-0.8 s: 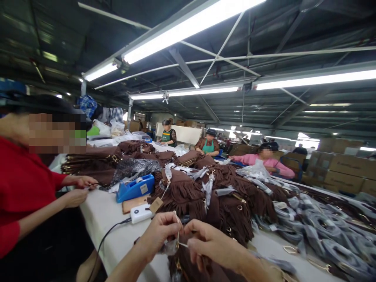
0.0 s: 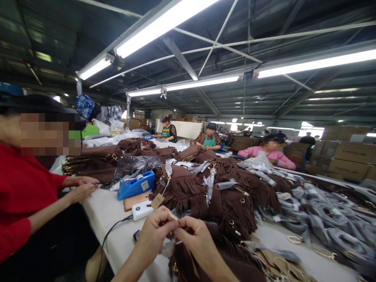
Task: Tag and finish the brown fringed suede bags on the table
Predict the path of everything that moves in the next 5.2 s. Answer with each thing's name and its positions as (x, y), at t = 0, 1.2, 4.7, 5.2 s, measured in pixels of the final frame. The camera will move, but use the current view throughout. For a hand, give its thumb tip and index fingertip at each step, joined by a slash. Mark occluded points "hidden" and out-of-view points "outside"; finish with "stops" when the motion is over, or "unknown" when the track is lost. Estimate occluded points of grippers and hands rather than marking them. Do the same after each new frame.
brown fringed suede bag: (203, 262) (203, 262) hidden (178, 186)
brown fringed suede bag: (233, 210) (233, 210) (233, 170) (244, 197)
kraft paper hang tag: hidden (172, 234) hidden (155, 203)
left hand: (178, 222)/(176, 231) (166, 232)/(167, 229) unknown
right hand: (173, 229)/(174, 237) (188, 227)/(177, 224) (243, 138)/(238, 141) (267, 146)/(260, 152)

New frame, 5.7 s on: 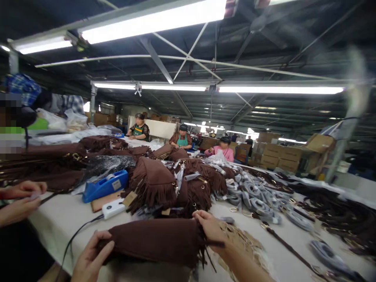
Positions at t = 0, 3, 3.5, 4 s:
brown fringed suede bag: (153, 240) (205, 226) stops
left hand: (118, 241)/(110, 239) outside outside outside
right hand: (193, 211)/(193, 217) outside outside outside

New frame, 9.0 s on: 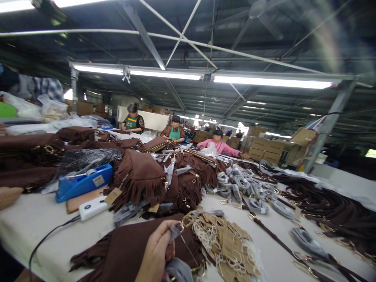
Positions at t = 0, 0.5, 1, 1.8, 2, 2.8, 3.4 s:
brown fringed suede bag: (135, 249) (135, 249) (135, 249) (135, 249) (135, 249) (153, 248) (153, 245)
coiled plastic-wrapped shoulder strap: (178, 268) (176, 274) (184, 262) (198, 259) (198, 260) outside outside
thin clear plastic loop fastener: (189, 249) (192, 251) (198, 259) hidden hidden hidden hidden
left hand: (174, 228)/(178, 227) (179, 235)/(174, 242) (185, 234)/(191, 234) (198, 226)/(202, 228) (198, 222)/(201, 213) (146, 266)/(143, 274) (145, 236)/(146, 247)

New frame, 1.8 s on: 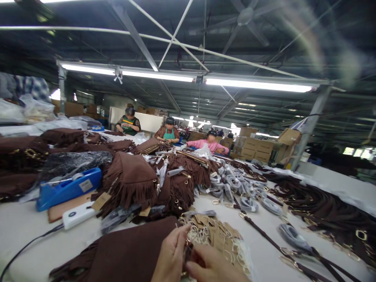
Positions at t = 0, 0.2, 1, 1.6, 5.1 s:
brown fringed suede bag: (129, 252) (129, 252) (139, 256) (141, 251) (140, 238)
coiled plastic-wrapped shoulder strap: (187, 262) (187, 264) outside outside outside
left hand: (187, 229)/(192, 230) (187, 224)/(191, 215) (133, 274)/outside (132, 243)/(134, 254) unknown
right hand: (191, 264)/(193, 269) (194, 236)/(191, 237) (210, 241)/(212, 254) (167, 277)/outside (177, 243)/(176, 245)

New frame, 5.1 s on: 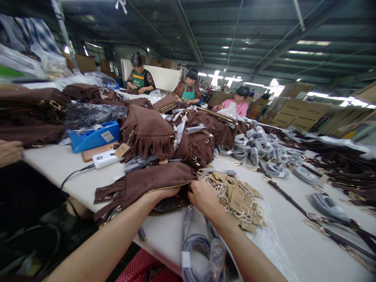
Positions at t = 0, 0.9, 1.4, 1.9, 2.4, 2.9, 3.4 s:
coiled plastic-wrapped shoulder strap: (201, 252) (201, 250) (203, 243) (201, 237) stops
right hand: (192, 192)/(191, 192) (190, 191)/(186, 191) (196, 183)/(189, 187) (190, 193)/(188, 193) (190, 193)/(189, 195) (192, 189)/(192, 195) (189, 191)/(189, 195)

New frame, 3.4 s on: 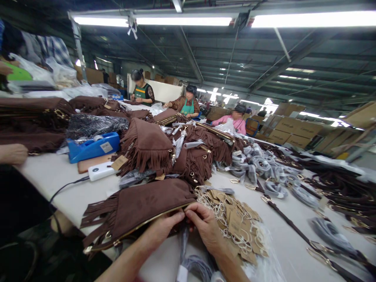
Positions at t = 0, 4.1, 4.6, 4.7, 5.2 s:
brown fringed suede bag: (149, 205) (153, 213) (150, 206) (151, 207) (147, 206)
left hand: (188, 213)/(187, 216) (111, 258)/(111, 268) unknown
right hand: (186, 212)/(185, 216) (130, 260)/(125, 255) (205, 212)/(200, 213) (209, 221)/(206, 225) (256, 243)/(250, 245)

